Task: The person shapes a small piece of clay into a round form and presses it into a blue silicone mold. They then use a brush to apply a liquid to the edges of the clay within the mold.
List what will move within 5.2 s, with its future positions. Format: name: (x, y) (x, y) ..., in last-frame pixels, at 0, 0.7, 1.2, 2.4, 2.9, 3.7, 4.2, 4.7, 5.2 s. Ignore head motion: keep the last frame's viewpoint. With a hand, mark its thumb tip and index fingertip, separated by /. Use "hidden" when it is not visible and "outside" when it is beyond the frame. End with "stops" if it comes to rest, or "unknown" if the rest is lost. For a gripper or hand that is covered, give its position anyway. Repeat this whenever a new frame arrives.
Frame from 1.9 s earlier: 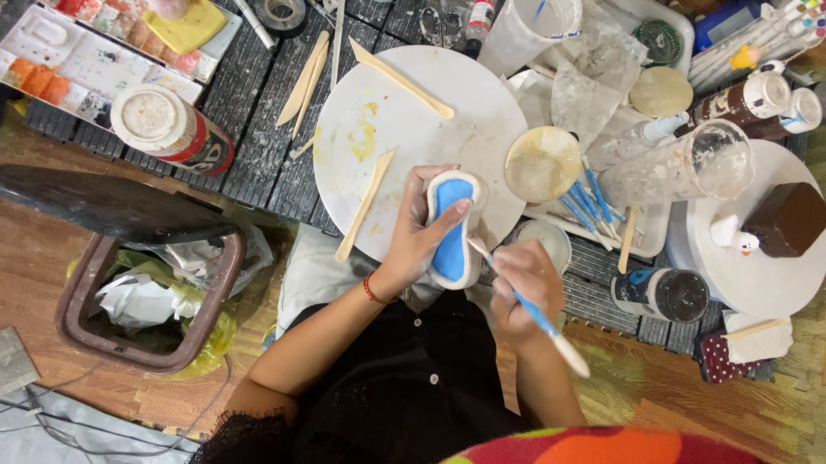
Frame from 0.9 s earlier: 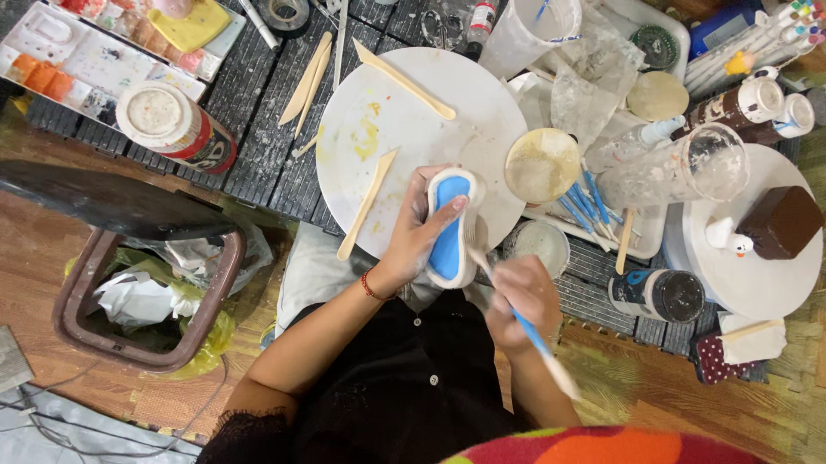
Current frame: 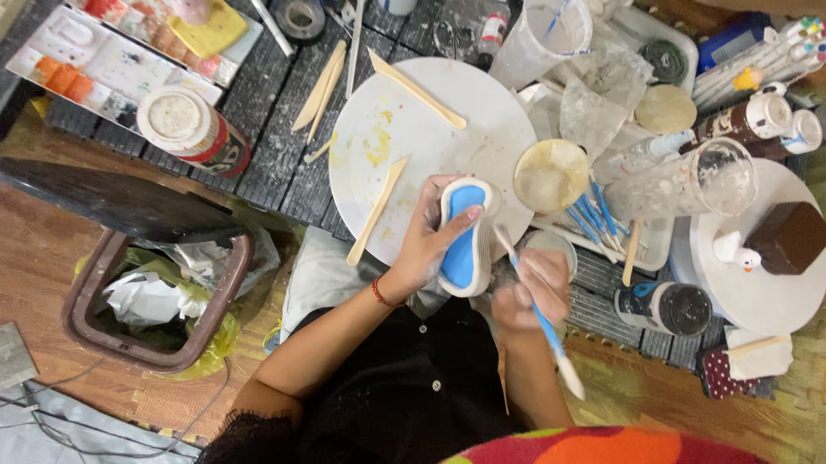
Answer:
blue mold wrapped in clay coils: (465, 237) (465, 232) (461, 236) (461, 239) (462, 240) (461, 240) (461, 240) (458, 239) (449, 218)
blue-handled brush tool: (539, 313) (518, 292) (533, 315) (628, 305) (624, 303) (614, 315) (598, 315) (612, 331) (670, 89)
left hand: (477, 211)/(468, 181) (475, 204)/(467, 178) (473, 209)/(464, 182) (473, 215)/(461, 187) (473, 216)/(461, 187) (473, 215)/(462, 186) (473, 215)/(461, 186) (470, 212)/(460, 186) (446, 189)/(445, 171)
right hand: (520, 285)/(530, 267) (491, 261)/(507, 248) (508, 291)/(520, 275) (629, 294)/(612, 292) (626, 295)/(615, 288) (618, 308)/(603, 302) (599, 311)/(594, 303) (611, 322)/(604, 314) (648, 84)/(645, 80)

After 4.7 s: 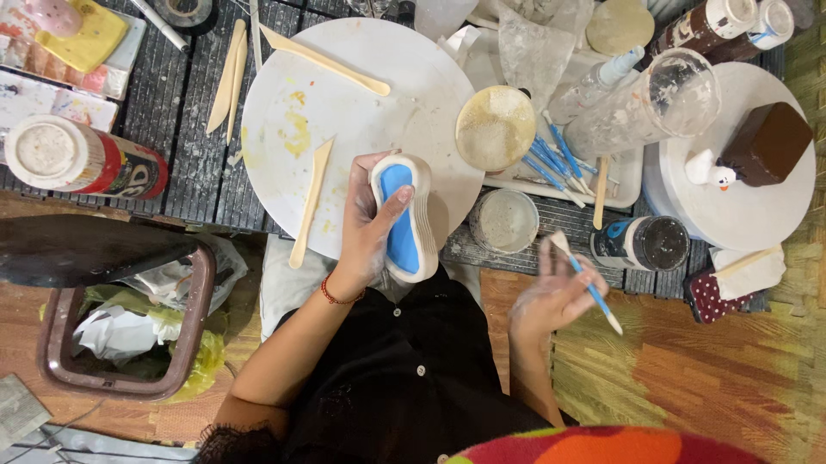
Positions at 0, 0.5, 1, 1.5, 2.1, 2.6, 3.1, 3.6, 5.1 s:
blue mold wrapped in clay coils: (403, 218) (390, 197) (386, 193) (399, 216) (399, 216) (404, 219) (401, 216) stops
blue-handled brush tool: (586, 282) (596, 5) outside (511, 282) (492, 327) (497, 316) (475, 283) (509, 302) (504, 316)
left hand: (408, 188)/(395, 160) (378, 166)/(376, 146) (374, 161)/(375, 141) (402, 179)/(395, 153) (404, 184)/(391, 151) (414, 189)/(394, 155) (407, 184)/(391, 153) (398, 178)/(385, 152) (402, 179)/(388, 151)
right hand: (584, 273)/(577, 265) (569, 4)/outside outside (477, 267)/(488, 255) (465, 304)/(474, 290) (468, 287)/(475, 274) (445, 250)/(453, 237) (480, 278)/(485, 259) (479, 292)/(483, 277)

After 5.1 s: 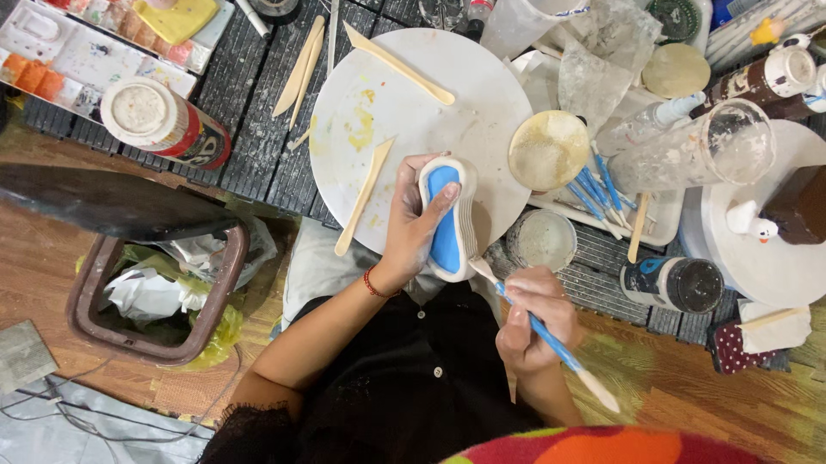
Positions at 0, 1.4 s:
blue-handled brush tool: (543, 334) (540, 317)
right hand: (520, 307)/(525, 293) (512, 290)/(519, 277)

